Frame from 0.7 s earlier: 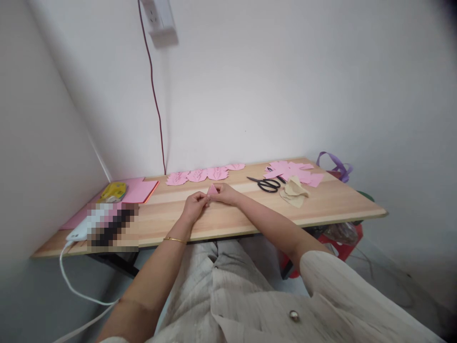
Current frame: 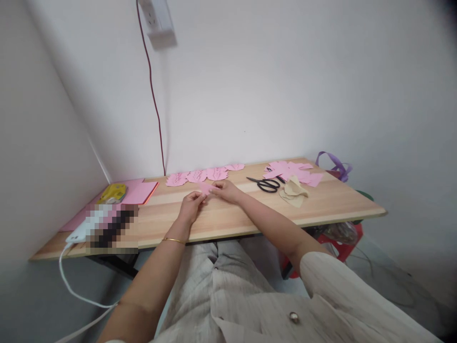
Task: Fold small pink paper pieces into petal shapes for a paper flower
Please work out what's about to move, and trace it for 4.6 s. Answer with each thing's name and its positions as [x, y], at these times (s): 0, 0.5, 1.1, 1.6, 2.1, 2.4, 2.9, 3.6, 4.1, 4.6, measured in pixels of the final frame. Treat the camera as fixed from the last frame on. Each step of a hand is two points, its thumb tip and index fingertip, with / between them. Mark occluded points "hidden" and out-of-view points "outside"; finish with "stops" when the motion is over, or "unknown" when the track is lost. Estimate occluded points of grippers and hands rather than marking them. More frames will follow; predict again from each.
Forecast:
left hand: [207, 196]/[205, 198] [207, 195]/[205, 196] [204, 193]/[202, 195] [207, 195]/[204, 199] [206, 195]/[203, 199] [207, 195]/[204, 199] [208, 195]/[204, 200] [206, 194]/[203, 198] [198, 189]/[197, 194] [207, 195]/[203, 200]
right hand: [210, 191]/[213, 193] [209, 196]/[210, 197] [214, 186]/[217, 189] [209, 195]/[211, 195] [208, 195]/[209, 195] [215, 183]/[219, 185] [211, 190]/[213, 191] [208, 197]/[205, 194] stops

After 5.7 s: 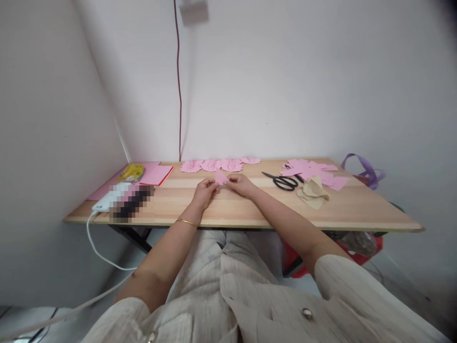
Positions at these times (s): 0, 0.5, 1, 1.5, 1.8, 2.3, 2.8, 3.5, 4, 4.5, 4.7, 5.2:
left hand: [220, 184]/[216, 183] [223, 186]/[221, 186] [223, 185]/[218, 187] [220, 183]/[216, 186] [216, 180]/[211, 182] [212, 178]/[209, 180] [222, 184]/[218, 187] stops
right hand: [224, 183]/[224, 185] [222, 185]/[225, 186] [228, 177]/[228, 177] [222, 186]/[219, 184] [222, 189]/[221, 187] [222, 189]/[219, 187] [222, 188]/[220, 187] [226, 179]/[228, 179] stops

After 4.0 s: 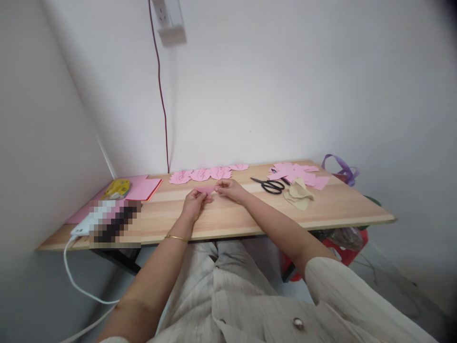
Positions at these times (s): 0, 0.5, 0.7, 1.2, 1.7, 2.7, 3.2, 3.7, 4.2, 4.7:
right hand: [215, 190]/[216, 189] [215, 186]/[216, 190] [215, 186]/[216, 190] [214, 187]/[215, 191] [213, 195]/[213, 194] [216, 188]/[218, 189] [212, 197]/[210, 195] [213, 197]/[208, 193] [218, 194]/[218, 192] [226, 185]/[226, 185]

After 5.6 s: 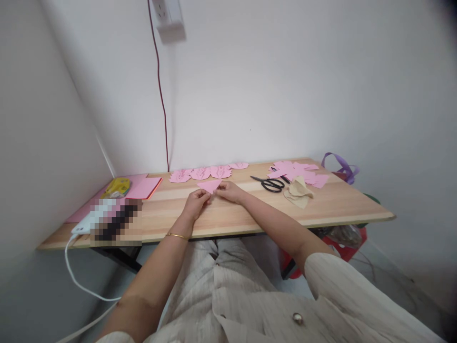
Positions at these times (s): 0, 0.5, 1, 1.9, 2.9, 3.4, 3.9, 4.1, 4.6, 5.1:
left hand: [212, 194]/[209, 197] [213, 194]/[208, 198] [212, 195]/[208, 197] [204, 190]/[201, 190] [210, 191]/[206, 192] [202, 189]/[198, 190] [199, 186]/[199, 187] [205, 189]/[202, 181] [206, 194]/[210, 193] [201, 194]/[204, 193]
right hand: [214, 192]/[211, 191] [212, 195]/[208, 193] [211, 196]/[205, 195] [213, 196]/[209, 194] [212, 192]/[213, 192] [227, 180]/[226, 181] [221, 182]/[220, 185] [219, 184]/[216, 186] [214, 190]/[212, 192] [221, 185]/[220, 188]

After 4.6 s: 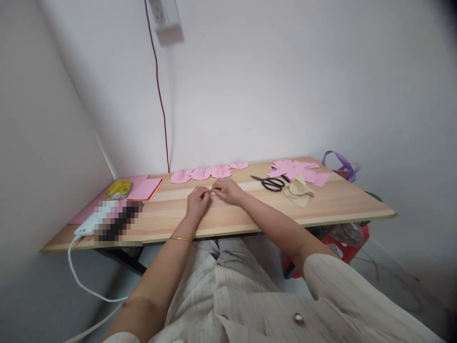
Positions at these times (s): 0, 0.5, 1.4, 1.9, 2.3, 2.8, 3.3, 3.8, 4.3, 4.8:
left hand: [207, 194]/[211, 193] [202, 194]/[204, 193] [204, 194]/[204, 195] [200, 190]/[200, 191] [204, 190]/[203, 192] [208, 192]/[206, 194] [196, 187]/[194, 190] [197, 185]/[199, 189] [212, 194]/[208, 197] [208, 192]/[205, 194]
right hand: [215, 190]/[213, 192] [221, 186]/[221, 188] [222, 189]/[223, 189] [227, 186]/[229, 187] [222, 186]/[222, 188] [214, 191]/[215, 193] [231, 173]/[235, 179] [215, 190]/[217, 190] [215, 189]/[219, 189] [217, 188]/[215, 182]

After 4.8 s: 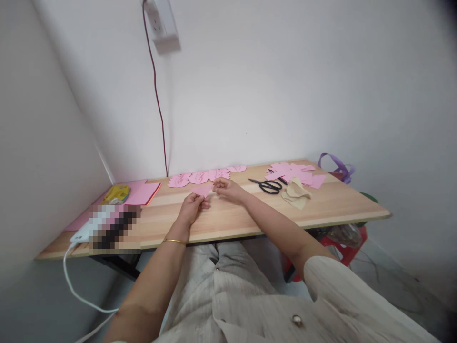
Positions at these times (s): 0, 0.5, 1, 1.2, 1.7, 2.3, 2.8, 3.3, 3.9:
left hand: [206, 196]/[203, 198] [206, 198]/[204, 199] [207, 198]/[207, 192] [210, 200]/[209, 192] [205, 195]/[205, 190] [208, 197]/[203, 195] [209, 199]/[205, 197] [203, 194]/[198, 188] [200, 194]/[196, 188]
right hand: [214, 191]/[213, 185] [215, 192]/[210, 185] [213, 193]/[209, 187] [212, 195]/[208, 189] [214, 195]/[208, 191] [214, 196]/[209, 188] [213, 199]/[205, 194] [211, 198]/[203, 192] [208, 202]/[201, 195]

